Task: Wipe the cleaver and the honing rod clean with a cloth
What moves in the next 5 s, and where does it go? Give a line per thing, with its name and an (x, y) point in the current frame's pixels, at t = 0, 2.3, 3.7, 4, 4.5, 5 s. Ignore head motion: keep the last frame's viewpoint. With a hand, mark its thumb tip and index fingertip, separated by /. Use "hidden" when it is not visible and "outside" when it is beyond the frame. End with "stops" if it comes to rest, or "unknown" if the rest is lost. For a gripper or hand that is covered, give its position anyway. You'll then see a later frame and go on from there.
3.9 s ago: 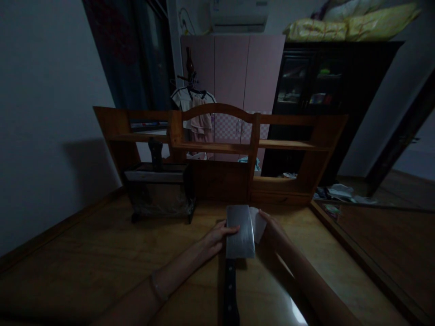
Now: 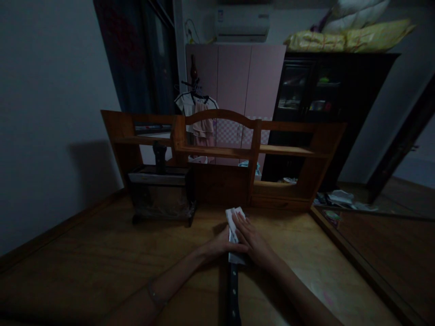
steel cleaver with black handle: (236, 257) (238, 256) (240, 261) (241, 276) (240, 271) (241, 267)
white wiping cloth: (237, 224) hidden (255, 222) (258, 225) (259, 222) (262, 221)
left hand: (247, 251)/(247, 221) (245, 251)/(246, 227) (246, 257)/(248, 230) (249, 273)/(254, 239) (248, 269)/(253, 238) (249, 263)/(251, 232)

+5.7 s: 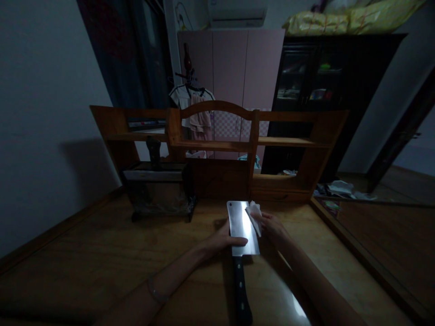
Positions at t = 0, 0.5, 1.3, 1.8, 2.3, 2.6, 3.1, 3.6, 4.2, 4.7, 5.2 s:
steel cleaver with black handle: (242, 248) (242, 248) (242, 248) (242, 249) (243, 249) (243, 249) (242, 249) (242, 249) (244, 260) (242, 252) (241, 251)
white wiping cloth: (254, 217) (252, 222) (250, 223) (249, 224) (249, 223) (250, 221) (247, 222) (246, 221) (253, 231) (251, 228) (250, 228)
left hand: (247, 242)/(244, 216) (247, 242)/(244, 216) (248, 242)/(245, 218) (247, 243)/(245, 217) (248, 243)/(247, 219) (248, 244)/(247, 218) (247, 231)/(242, 217) (247, 236)/(245, 217) (251, 250)/(251, 228) (247, 242)/(246, 222) (248, 242)/(246, 222)
right hand: (253, 215)/(250, 215) (250, 216)/(247, 218) (250, 217)/(247, 216) (247, 219)/(245, 222) (246, 216)/(244, 221) (249, 213)/(247, 223) (243, 217)/(245, 219) (242, 226)/(241, 219) (249, 212)/(248, 219) (249, 220)/(246, 225) (255, 207)/(251, 216)

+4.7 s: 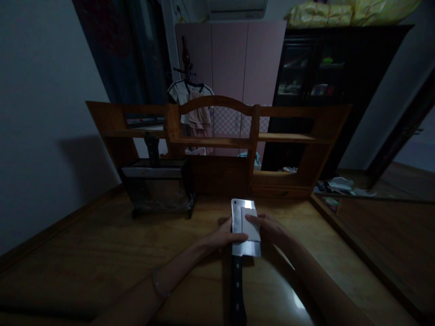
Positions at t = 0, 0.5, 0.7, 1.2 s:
right hand: (249, 216)/(246, 221) (255, 204)/(252, 212) (254, 207)/(253, 217) (250, 216)/(249, 219)

